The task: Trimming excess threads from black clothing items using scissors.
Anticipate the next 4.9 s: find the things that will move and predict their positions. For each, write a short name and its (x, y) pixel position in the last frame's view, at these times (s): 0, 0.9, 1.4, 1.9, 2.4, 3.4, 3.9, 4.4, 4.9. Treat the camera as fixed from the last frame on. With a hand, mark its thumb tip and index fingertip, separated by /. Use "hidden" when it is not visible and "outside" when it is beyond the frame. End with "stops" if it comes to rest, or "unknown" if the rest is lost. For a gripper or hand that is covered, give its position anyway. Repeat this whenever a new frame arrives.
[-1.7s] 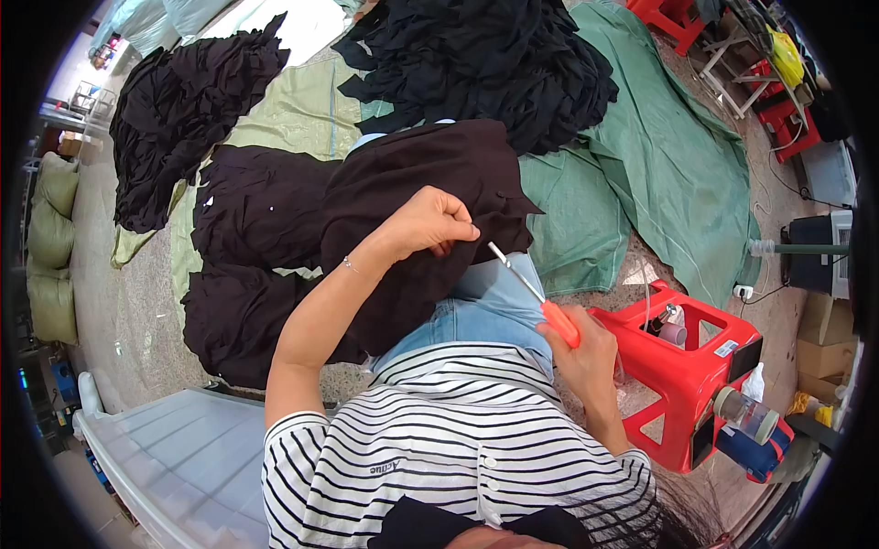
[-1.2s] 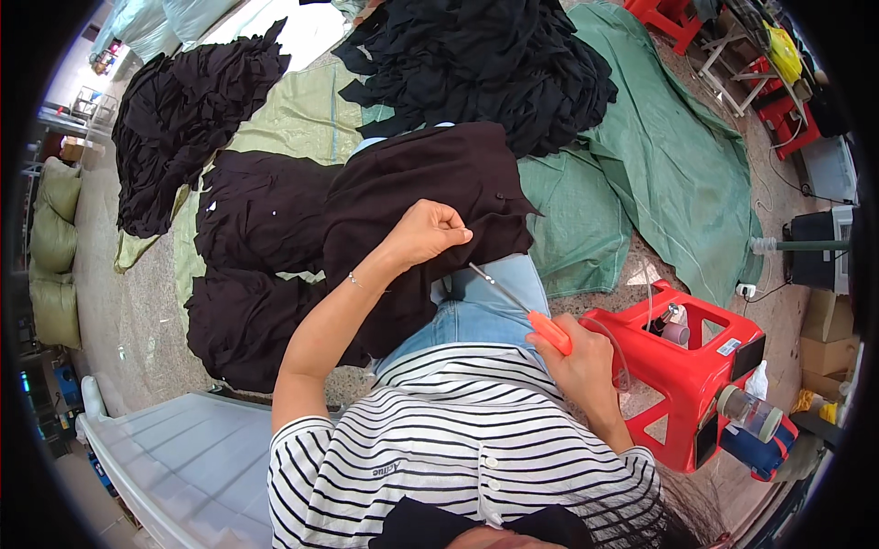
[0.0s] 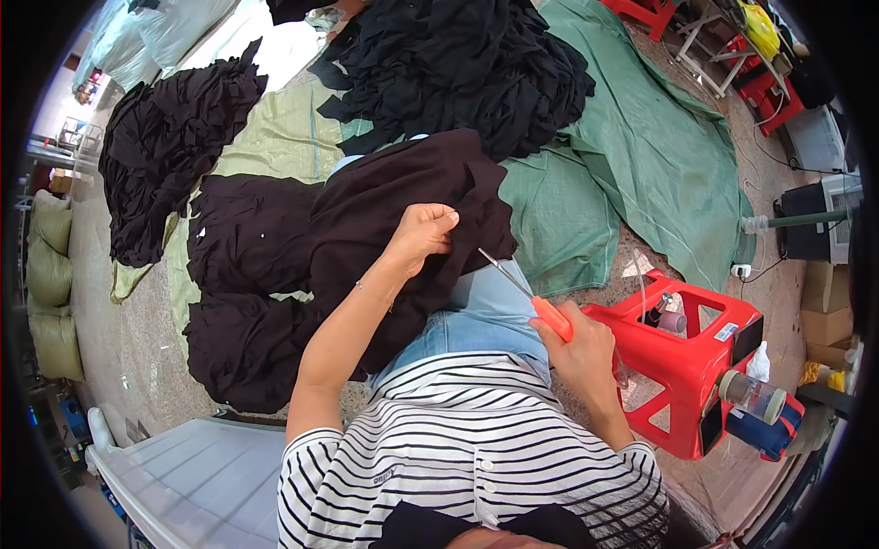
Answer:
orange-handled thread trimmer: (543, 309) (603, 255) (619, 220) (581, 162) (568, 185) (561, 155) (743, 208) (547, 139) (525, 277)
dark brown garment: (398, 226) (369, 203) (229, 252) (99, 359) (239, 352) stops
dark brown garment: hidden (447, 222) (447, 222) (447, 222) (447, 222) (409, 239) (397, 384) (416, 232) (389, 214)
left hand: (458, 214)/(462, 223) (314, 100)/(351, 93) (119, 185)/(123, 169) (51, 383)/(44, 378) (372, 311)/(337, 280) (312, 266)/(310, 258) (129, 427)/(111, 393) (391, 243)/(388, 233) (447, 249)/(452, 237)
right hand: (532, 324)/(555, 318) (587, 264)/(600, 257) (599, 220)/(611, 207) (569, 175)/(581, 155) (552, 198)/(561, 187) (545, 183)/(554, 151) (693, 184)/(715, 144) (538, 159)/(547, 122) (514, 304)/(529, 266)

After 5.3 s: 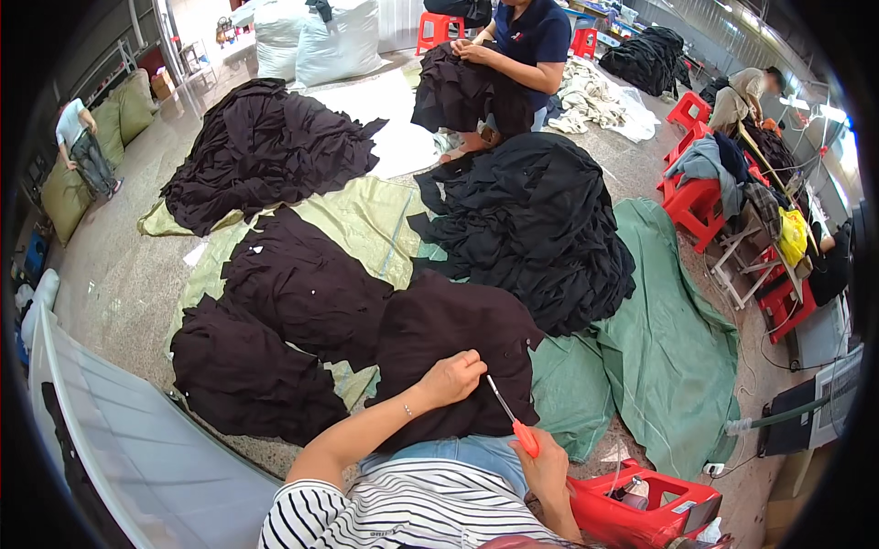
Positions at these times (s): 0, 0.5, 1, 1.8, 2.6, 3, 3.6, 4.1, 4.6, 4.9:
orange-handled thread trimmer: (521, 432) (528, 437) (547, 429) (543, 433) (527, 456) (566, 451) (610, 435) (616, 404) (607, 348) (600, 338)
dark brown garment: (446, 336) (441, 343) (449, 352) (443, 365) (442, 363) (447, 353) (435, 359) (398, 355) (136, 288) (241, 373)
left hand: (478, 376)/(483, 371) (479, 374)/(483, 371) (498, 354)/(502, 348) (492, 367)/(498, 360) (491, 385)/(486, 380) (506, 388)/(509, 369) (537, 401)/(558, 376) (355, 328)/(357, 296) (39, 249)/(36, 239) (157, 321)/(147, 304)
right hand: (510, 444)/(526, 431) (514, 447)/(534, 450) (535, 435)/(551, 437) (532, 437)/(548, 437) (515, 464)/(535, 465) (554, 453)/(565, 458) (599, 434)/(607, 435) (604, 404)/(614, 395) (590, 346)/(606, 338) (584, 339)/(599, 328)

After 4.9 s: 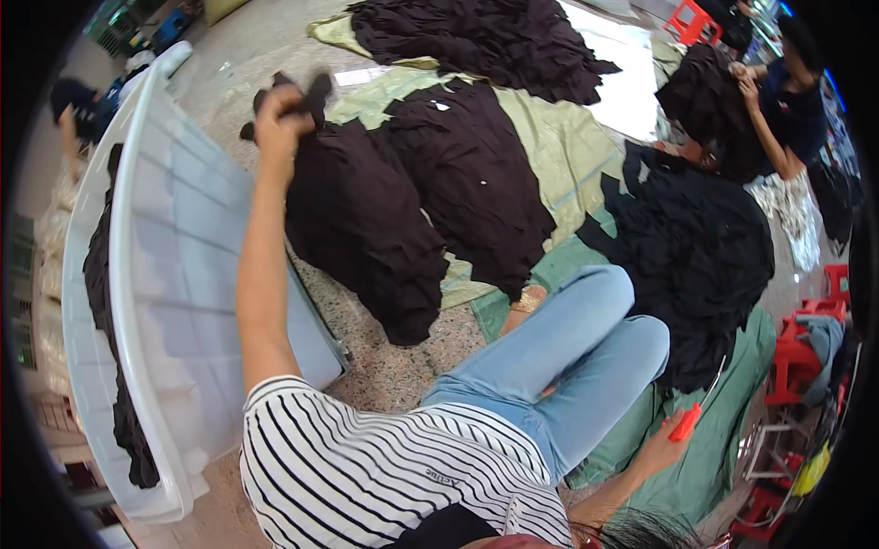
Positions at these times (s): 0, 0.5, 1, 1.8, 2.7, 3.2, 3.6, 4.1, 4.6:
orange-handled thread trimmer: (689, 419) (668, 421) (649, 442) (650, 433) (658, 414) (652, 427) (655, 442) (661, 476) (647, 470)
stack of dark brown garments: (470, 176) (470, 176) (470, 176) (480, 171) (478, 166) (420, 105) (405, 169) (637, 347) (598, 346)
left hand: (302, 124)/(298, 102) (453, 264)/(479, 236) (485, 242)/(504, 236) (490, 266)/(533, 259) (427, 112)/(436, 105) (287, 2)/outside (254, 51)/(279, 29) (707, 393)/(732, 354) (539, 333)/(551, 301)
right hand: (683, 410)/(693, 409) (664, 413)/(670, 416) (641, 432)/(646, 435) (645, 419)/(647, 426) (652, 403)/(656, 407) (648, 418)/(654, 421) (654, 434)/(660, 437) (663, 465)/(664, 469) (641, 462)/(652, 463)

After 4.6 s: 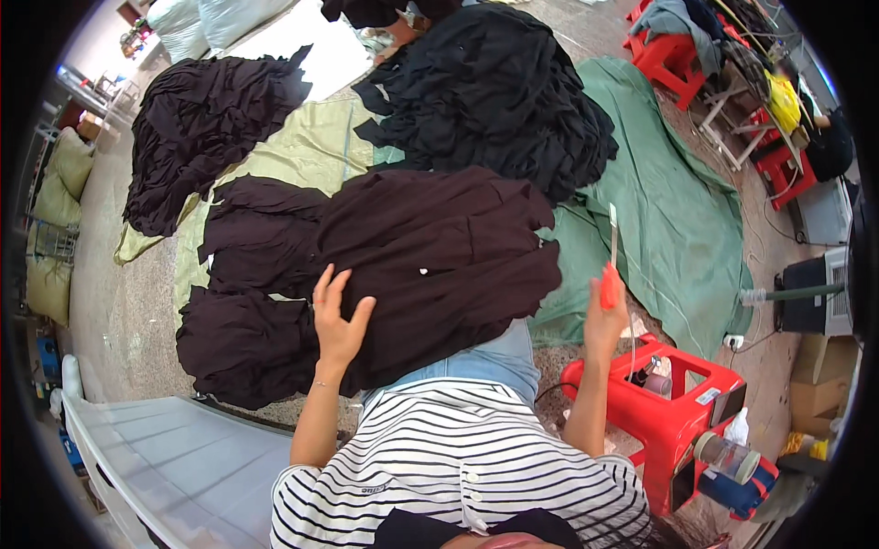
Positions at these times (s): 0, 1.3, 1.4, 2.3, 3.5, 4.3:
orange-handled thread trimmer: (610, 280) (583, 262) (591, 269) (661, 242) (564, 238) (525, 377)
dark brown garment: (433, 268) (428, 288) (429, 288) (417, 282) (414, 248) (421, 256)
left hand: (370, 300)/(349, 274) (392, 365)/(388, 359) (392, 368)/(386, 360) (405, 357)/(406, 334) (435, 280)/(428, 265) (454, 306)/(460, 300)
right hand: (596, 281)/(610, 270) (566, 285)/(575, 259) (573, 289)/(582, 262) (635, 253)/(657, 222) (550, 257)/(568, 222) (515, 390)/(531, 369)

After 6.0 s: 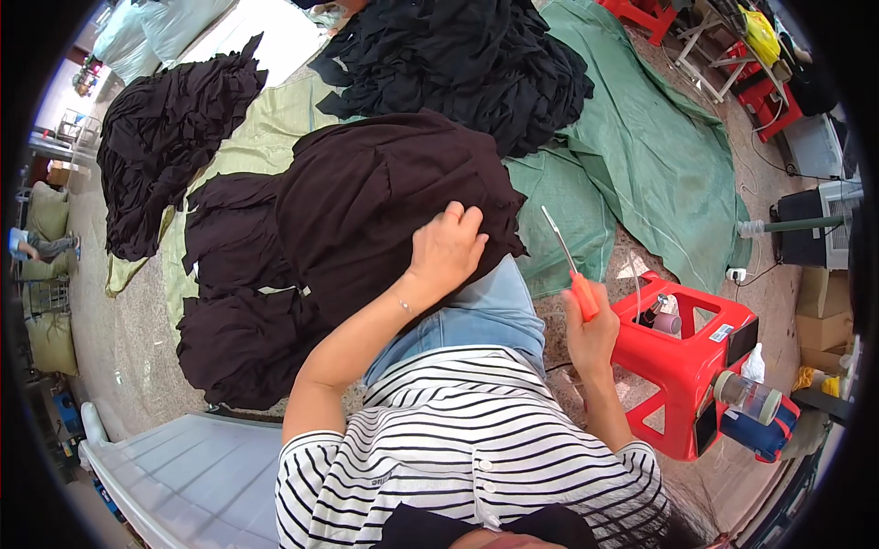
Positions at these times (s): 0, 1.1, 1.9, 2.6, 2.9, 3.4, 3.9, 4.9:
orange-handled thread trimmer: (581, 288) (569, 272) (477, 303) (512, 280) (506, 280) (541, 268) (551, 254) (569, 181)
dark brown garment: (398, 206) (363, 210) (351, 230) (376, 202) (377, 200) (372, 192) (400, 162) (112, 350)
left hand: (486, 242)/(475, 225) (335, 162)/(319, 145) (379, 185)/(375, 195) (407, 152)/(415, 164) (403, 152)/(413, 162) (356, 120)/(348, 123) (416, 79)/(384, 75) unknown
right hand: (564, 293)/(578, 285) (556, 277)/(569, 267) (468, 315)/(487, 299) (498, 287)/(519, 276) (491, 289)/(514, 281) (526, 272)/(542, 261) (533, 260)/(549, 252) (552, 184)/(565, 170)

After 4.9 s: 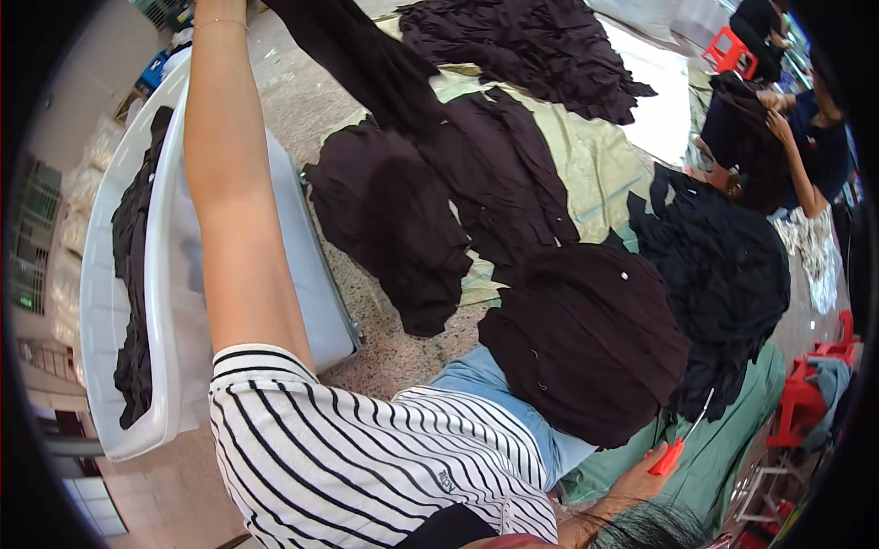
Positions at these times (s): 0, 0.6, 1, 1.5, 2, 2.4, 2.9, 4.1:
orange-handled thread trimmer: (670, 454) (664, 459) (628, 462) (669, 432) (671, 355) (667, 356) (675, 371) (691, 352)
dark brown garment: (364, 62) (430, 215) stops
left hand: outside (440, 220)/(440, 217) (614, 313)/(632, 293) (586, 342)/(607, 307) (606, 315)/(625, 294) (645, 340)/(665, 333) (645, 341)/(670, 321) (624, 362)/(636, 328)
right hand: (667, 445)/(674, 446) (655, 453)/(668, 454) (622, 456)/(632, 461) (657, 430)/(675, 431) (659, 363)/(679, 344) (652, 365)/(669, 348) (660, 371)/(675, 361) (670, 353)/(688, 347)

